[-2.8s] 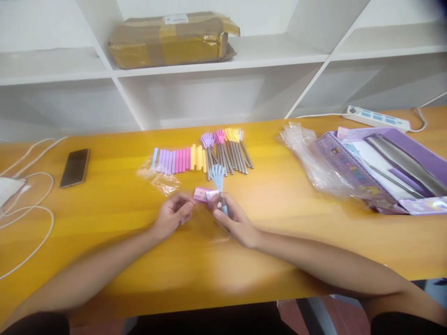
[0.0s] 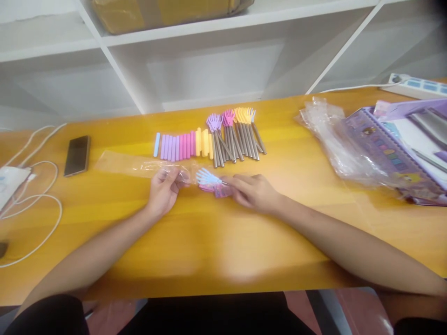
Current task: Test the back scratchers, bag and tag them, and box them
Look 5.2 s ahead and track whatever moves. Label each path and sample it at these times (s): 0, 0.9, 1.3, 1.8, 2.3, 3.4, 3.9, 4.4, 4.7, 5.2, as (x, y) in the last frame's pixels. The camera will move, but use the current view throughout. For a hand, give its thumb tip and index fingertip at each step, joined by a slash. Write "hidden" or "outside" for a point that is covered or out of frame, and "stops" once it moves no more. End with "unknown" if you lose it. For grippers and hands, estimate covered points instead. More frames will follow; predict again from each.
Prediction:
blue hand-shaped back scratcher: (223, 184) (220, 189) (210, 190) (198, 182) (193, 178) (181, 176) (184, 176) (184, 174) (189, 176) (191, 177)
clear plastic bag: (143, 167) (138, 153) (153, 146) (154, 158) (164, 162) (177, 171) (181, 171) (181, 169) (188, 173) (191, 175)
left hand: (178, 169)/(178, 174) (192, 185)/(187, 179) (193, 183)/(188, 175) (184, 175)/(181, 175) (180, 171)/(178, 171) (197, 190)/(191, 187) (199, 192)/(196, 189) (199, 190)/(198, 187) (198, 186)/(199, 189) (200, 186)/(200, 190)
right hand: (233, 189)/(218, 182) (229, 192)/(219, 178) (220, 195)/(221, 166) (222, 195)/(220, 199) (230, 198)/(224, 191) (219, 212)/(220, 199) (220, 209)/(218, 192) (223, 206)/(225, 205) (230, 213)/(229, 216) (221, 221)/(230, 224)

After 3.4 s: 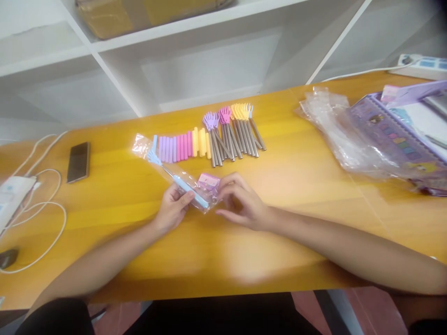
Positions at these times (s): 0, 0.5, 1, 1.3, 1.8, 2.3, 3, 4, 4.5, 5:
blue hand-shaped back scratcher: (177, 179) (181, 179) (180, 177) (186, 178) (188, 179) (191, 181) (197, 185) (196, 188) (197, 183) (199, 183)
clear plastic bag: (173, 174) (177, 173) (177, 171) (184, 175) (188, 177) (187, 174) (190, 175) (187, 174) (190, 171) (192, 169)
left hand: (193, 192)/(189, 188) (196, 194)/(194, 191) (196, 192)/(196, 189) (195, 188)/(197, 191) (197, 188)/(198, 192) (208, 198)/(206, 193) (206, 208)/(208, 203) (212, 218)/(211, 208) (209, 212)/(207, 202) (208, 215)/(210, 203)
right hand: (218, 214)/(217, 200) (218, 210)/(215, 193) (221, 207)/(223, 206) (228, 214)/(227, 217) (220, 223)/(229, 226) (225, 225)/(224, 225) (215, 213)/(219, 208) (219, 211)/(216, 197) (220, 202)/(223, 193) (220, 207)/(225, 197)

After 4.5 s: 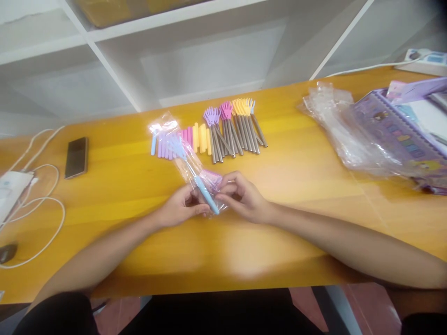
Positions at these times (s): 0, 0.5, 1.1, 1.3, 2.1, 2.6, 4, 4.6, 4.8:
blue hand-shaped back scratcher: (196, 179) (198, 179) (206, 219) (210, 219) (210, 219) (207, 235) (217, 260) stops
clear plastic bag: (189, 167) (192, 165) (205, 211) (209, 212) (210, 215) (206, 230) (216, 253) stops
pink paper tag: hidden hidden hidden hidden (227, 184) (232, 170) (218, 196) (228, 178) (224, 180)
left hand: (208, 208)/(206, 199) (207, 212)/(209, 199) (184, 176)/(183, 173) (193, 178)/(185, 171) (197, 175)/(198, 164) (192, 176)/(197, 179) (208, 208)/(212, 183) (209, 208)/(219, 186) (203, 205)/(217, 184)
right hand: (220, 198)/(223, 189) (220, 203)/(225, 193) (212, 219)/(206, 195) (220, 187)/(220, 184) (227, 189)/(225, 183) (232, 173)/(229, 161) (228, 198)/(219, 200) (228, 181)/(228, 169) (230, 178)/(228, 177)

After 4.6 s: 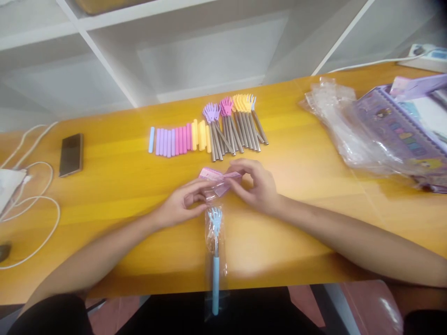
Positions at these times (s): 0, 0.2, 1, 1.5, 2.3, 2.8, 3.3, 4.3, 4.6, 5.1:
blue hand-shaped back scratcher: (216, 260) (215, 258) (217, 257) (217, 257) (218, 260) (218, 260) (214, 269) (207, 276) stops
clear plastic bag: (216, 253) (215, 252) (217, 251) (217, 251) (218, 254) (218, 254) (214, 261) (208, 269) stops
pink paper tag: (228, 177) (224, 179) (218, 179) (216, 188) (215, 198) (215, 197) (212, 203) (213, 214) (211, 208) (210, 211)
left hand: (208, 207)/(219, 185) (202, 205)/(216, 182) (193, 197)/(212, 179) (193, 198)/(215, 179) (195, 200)/(215, 180) (208, 206)/(210, 170) (210, 215)/(216, 199) (210, 216)/(205, 210) (213, 213)/(201, 206) (214, 215)/(203, 202)
right hand: (228, 179)/(228, 168) (231, 177)/(228, 176) (225, 183)/(226, 180) (227, 184)/(219, 183) (224, 196)/(213, 192) (222, 189)/(218, 177) (223, 206)/(220, 203) (228, 225)/(222, 223) (222, 218)/(211, 219) (221, 219)/(230, 219)

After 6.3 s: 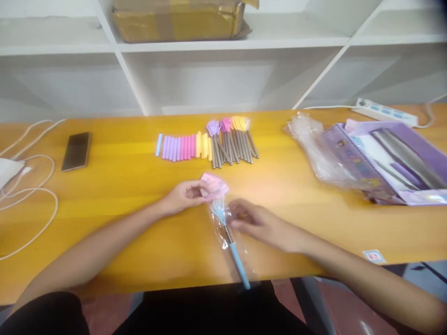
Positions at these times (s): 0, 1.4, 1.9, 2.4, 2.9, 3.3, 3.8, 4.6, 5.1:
blue hand-shaped back scratcher: (233, 247) hidden (370, 153) stops
clear plastic bag: (230, 240) hidden (368, 150) stops
pink paper tag: (216, 191) hidden (350, 122) stops
blue hand-shaped back scratcher: (252, 141) (252, 141) (252, 141) (252, 139) (262, 135) (271, 129) (281, 126) (246, 156) (239, 154)
light blue handle grip: (159, 145) (159, 145) (159, 145) (159, 145) (151, 143) (151, 144) (167, 149) (189, 170) (188, 169)
left hand: (208, 200)/(208, 192) (203, 195)/(206, 193) (204, 197)/(206, 195) (149, 150)/(152, 145) (149, 154)/(150, 150) (146, 151)/(145, 144) (164, 157)/(164, 162) (181, 175)/(182, 175) (179, 173)/(181, 174)

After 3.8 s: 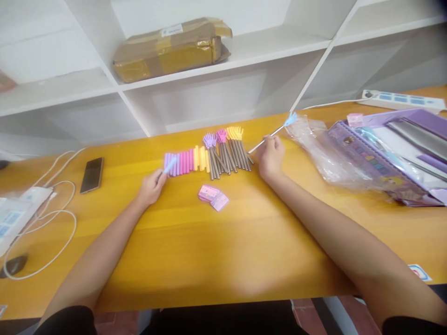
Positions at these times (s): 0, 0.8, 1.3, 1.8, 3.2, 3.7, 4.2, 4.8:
blue hand-shaped back scratcher: (272, 136) (237, 170) (230, 168) (230, 168) (218, 172) (216, 183) (217, 185) (216, 187)
light blue handle grip: (170, 167) (190, 184) (187, 183) (186, 182) (183, 182) (189, 189) (192, 191) (194, 192)
left hand: (166, 175)/(167, 178) (183, 190)/(185, 189) (181, 188)/(184, 188) (180, 186)/(182, 187) (177, 186)/(182, 183) (182, 194)/(187, 190) (186, 196)/(191, 193) (187, 197)/(192, 194)
right hand: (270, 131)/(261, 139) (226, 168)/(226, 172) (223, 168)/(220, 172) (242, 154)/(234, 161) (249, 159)/(241, 162) (239, 175)/(231, 172) (232, 182)/(227, 175) (230, 186)/(225, 179)

